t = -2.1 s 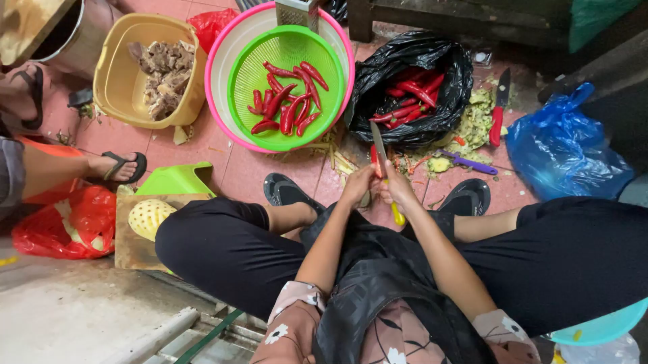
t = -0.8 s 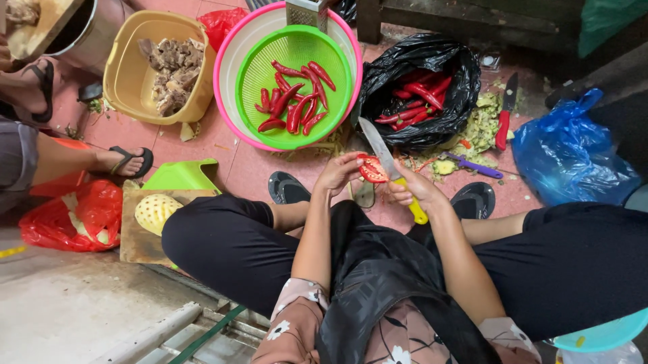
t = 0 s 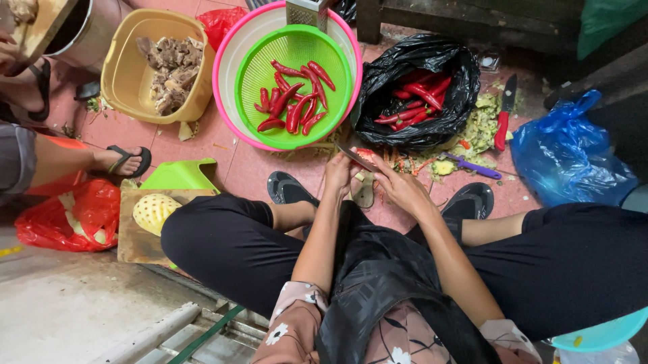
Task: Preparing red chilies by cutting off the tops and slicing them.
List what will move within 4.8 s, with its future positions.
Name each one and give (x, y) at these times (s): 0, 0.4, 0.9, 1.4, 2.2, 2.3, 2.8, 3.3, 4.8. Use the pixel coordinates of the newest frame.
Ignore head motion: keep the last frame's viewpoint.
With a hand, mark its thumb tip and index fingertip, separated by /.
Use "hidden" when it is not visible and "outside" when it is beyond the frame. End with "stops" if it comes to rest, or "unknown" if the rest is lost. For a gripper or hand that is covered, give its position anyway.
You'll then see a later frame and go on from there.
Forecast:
yellow-handled knife: (377, 170) (378, 170) (376, 176) (374, 171) (377, 163) (377, 164) (402, 167) (406, 176) (386, 196)
short red chili: (364, 158) (365, 164) (364, 166) (363, 167) (367, 165) (366, 165) (374, 156) (344, 139) (350, 163)
left hand: (353, 148)/(356, 150) (352, 155)/(354, 158) (350, 159)/(352, 162) (349, 159)/(350, 164) (351, 155)/(351, 160) (351, 155)/(352, 159) (355, 151)/(353, 151) (325, 136)/(323, 128) (340, 158)/(336, 157)
right hand: (380, 178)/(374, 160) (382, 176)/(376, 161) (380, 178)/(375, 163) (375, 177)/(373, 163) (381, 167)/(377, 160) (377, 167)/(375, 157) (407, 153)/(394, 162) (394, 178)/(399, 171) (382, 191)/(395, 194)

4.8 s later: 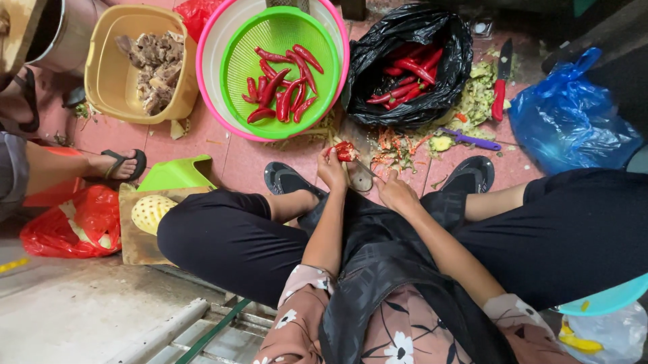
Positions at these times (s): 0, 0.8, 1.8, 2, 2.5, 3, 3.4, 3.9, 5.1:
yellow-handled knife: (383, 182) (382, 183) (390, 168) (395, 158) (392, 166) (392, 174) (393, 177) (388, 173) (460, 117)
short red chili: (343, 152) (341, 154) (338, 146) (345, 140) (347, 145) (342, 156) (341, 155) (286, 61) (286, 61)
left hand: (333, 148)/(329, 147) (326, 153)/(324, 156) (320, 146)/(319, 149) (328, 140)/(325, 141) (330, 144)/(327, 144) (339, 143)/(335, 138) (338, 144)/(334, 139) (307, 54)/(273, 27) (394, 98)/(389, 81)
right hand: (378, 178)/(392, 179) (375, 179)/(390, 178) (380, 169)/(391, 174) (388, 157)/(395, 150) (385, 167)/(399, 163) (382, 177)/(400, 165) (383, 179)/(401, 165) (380, 173)/(397, 170) (435, 117)/(443, 115)

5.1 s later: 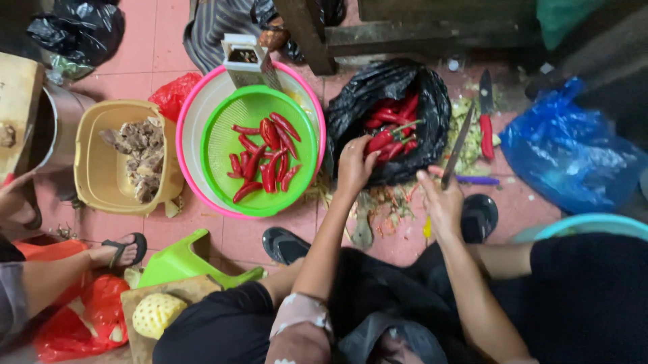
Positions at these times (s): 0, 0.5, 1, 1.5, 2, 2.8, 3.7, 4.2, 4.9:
yellow-handled knife: (448, 174) (413, 185) (408, 198) (389, 211) (363, 239) (371, 234) stops
long straight red chili: (379, 141) (374, 219) (362, 222) (342, 216) (353, 213) (270, 194) (271, 195) (269, 195) (283, 192)
left hand: (378, 154)/(371, 138) (377, 234)/(370, 214) (361, 229)/(358, 214) (348, 220)/(345, 211) (345, 221)/(354, 218) (283, 202)/(277, 191) (282, 202)/(279, 192) (285, 203)/(274, 192) (297, 200)/(291, 190)
right hand: (421, 177)/(430, 171) (389, 199)/(394, 204) (390, 206)/(389, 215) (366, 229)/(372, 210) (363, 233)/(356, 225) (364, 243)/(376, 209) (361, 247)/(375, 210) (365, 242)/(379, 209) (365, 242)/(376, 213)

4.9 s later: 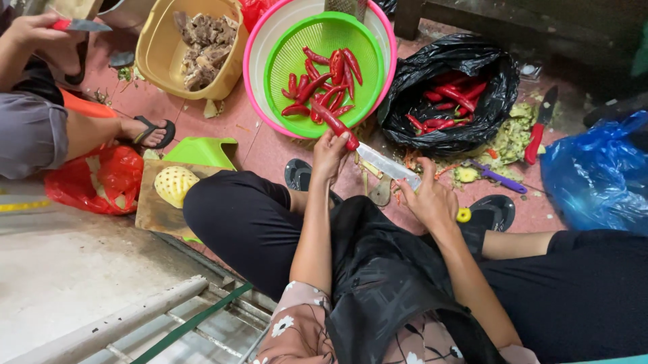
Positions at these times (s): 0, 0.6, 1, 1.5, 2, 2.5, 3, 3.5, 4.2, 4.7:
yellow-handled knife: (411, 180) (417, 175) (418, 176) (432, 166) (405, 178) (398, 182) (400, 173) (401, 179) (401, 178) (410, 179)
long straight red chili: (335, 123) (368, 142) (364, 146) (391, 172) (380, 146) (376, 143) (386, 138) (386, 140) (386, 147) (387, 150)
left hand: (346, 134)/(341, 126) (373, 158)/(370, 143) (365, 142)/(362, 133) (394, 175)/(395, 163) (375, 144)/(378, 132) (373, 142)/(376, 130) (391, 158)/(387, 140) (393, 161)/(391, 143) (388, 157)/(388, 146) (383, 158)/(388, 149)
right hand: (401, 183)/(421, 161) (408, 176)/(429, 160) (406, 178)/(426, 163) (426, 163)/(443, 162) (414, 163)/(411, 201) (408, 167)/(404, 204) (400, 171)/(399, 157) (405, 169)/(398, 163) (404, 169)/(397, 169) (421, 157)/(416, 189)

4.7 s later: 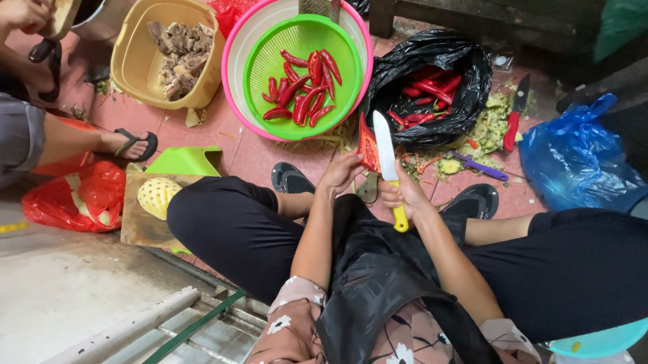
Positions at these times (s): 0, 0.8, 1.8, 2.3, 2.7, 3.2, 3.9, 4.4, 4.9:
yellow-handled knife: (390, 173) (394, 171) (380, 163) (378, 171) (377, 172) (372, 167) (430, 149) (407, 160) (450, 149)
long straight red chili: (369, 147) (365, 156) (370, 155) (366, 160) (363, 162) (360, 166) (363, 146) (289, 74) (298, 47)
left hand: (365, 154)/(369, 146) (357, 146)/(355, 140) (356, 142)/(359, 148) (350, 151)/(353, 157) (348, 154)/(352, 159) (345, 154)/(349, 160) (342, 144)/(342, 140) (291, 52)/(243, 52) (401, 88)/(387, 54)
right hand: (399, 150)/(397, 182) (400, 153)/(405, 188) (380, 168)/(378, 151) (379, 172)/(380, 154) (374, 173)/(377, 157) (373, 169)/(372, 159) (454, 137)/(432, 166) (407, 155)/(409, 157) (428, 149)/(436, 146)

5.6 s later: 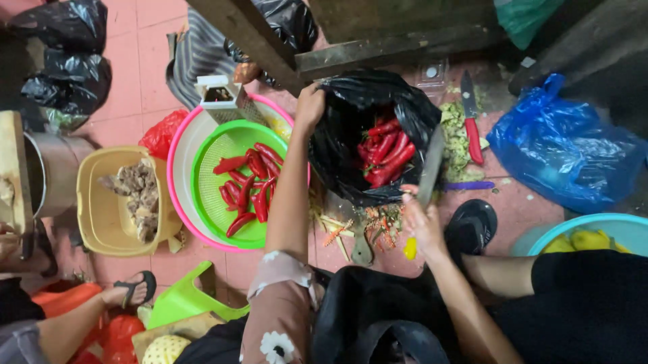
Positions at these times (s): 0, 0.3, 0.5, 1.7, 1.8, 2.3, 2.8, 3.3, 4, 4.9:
yellow-handled knife: (424, 194) (432, 190) (419, 200) (430, 195) (432, 195) (429, 199) (348, 255) (361, 225) (349, 267) (353, 256)
curved red chili: hidden hidden hidden (383, 155) (378, 163) (375, 212) (335, 231) (293, 225) (261, 233) (270, 228)
black plastic bag of chilies: (375, 139) (363, 137) (360, 135) (362, 142) stops
left hand: (323, 93)/(330, 86) (333, 102)/(311, 71) (339, 129)/(347, 121) (386, 158)/(384, 151) (374, 157)/(370, 150) (355, 194)/(351, 185) (345, 232)/(350, 234) (301, 228)/(306, 221) (266, 229)/(273, 229) (279, 224)/(281, 222)
right hand: (407, 193)/(402, 196) (422, 189)/(425, 177) (416, 203)/(429, 182) (426, 197)/(437, 182) (430, 199)/(439, 184) (405, 204)/(413, 207) (351, 260)/(345, 254) (358, 234)/(370, 211) (339, 276)/(343, 238) (342, 266)/(349, 233)

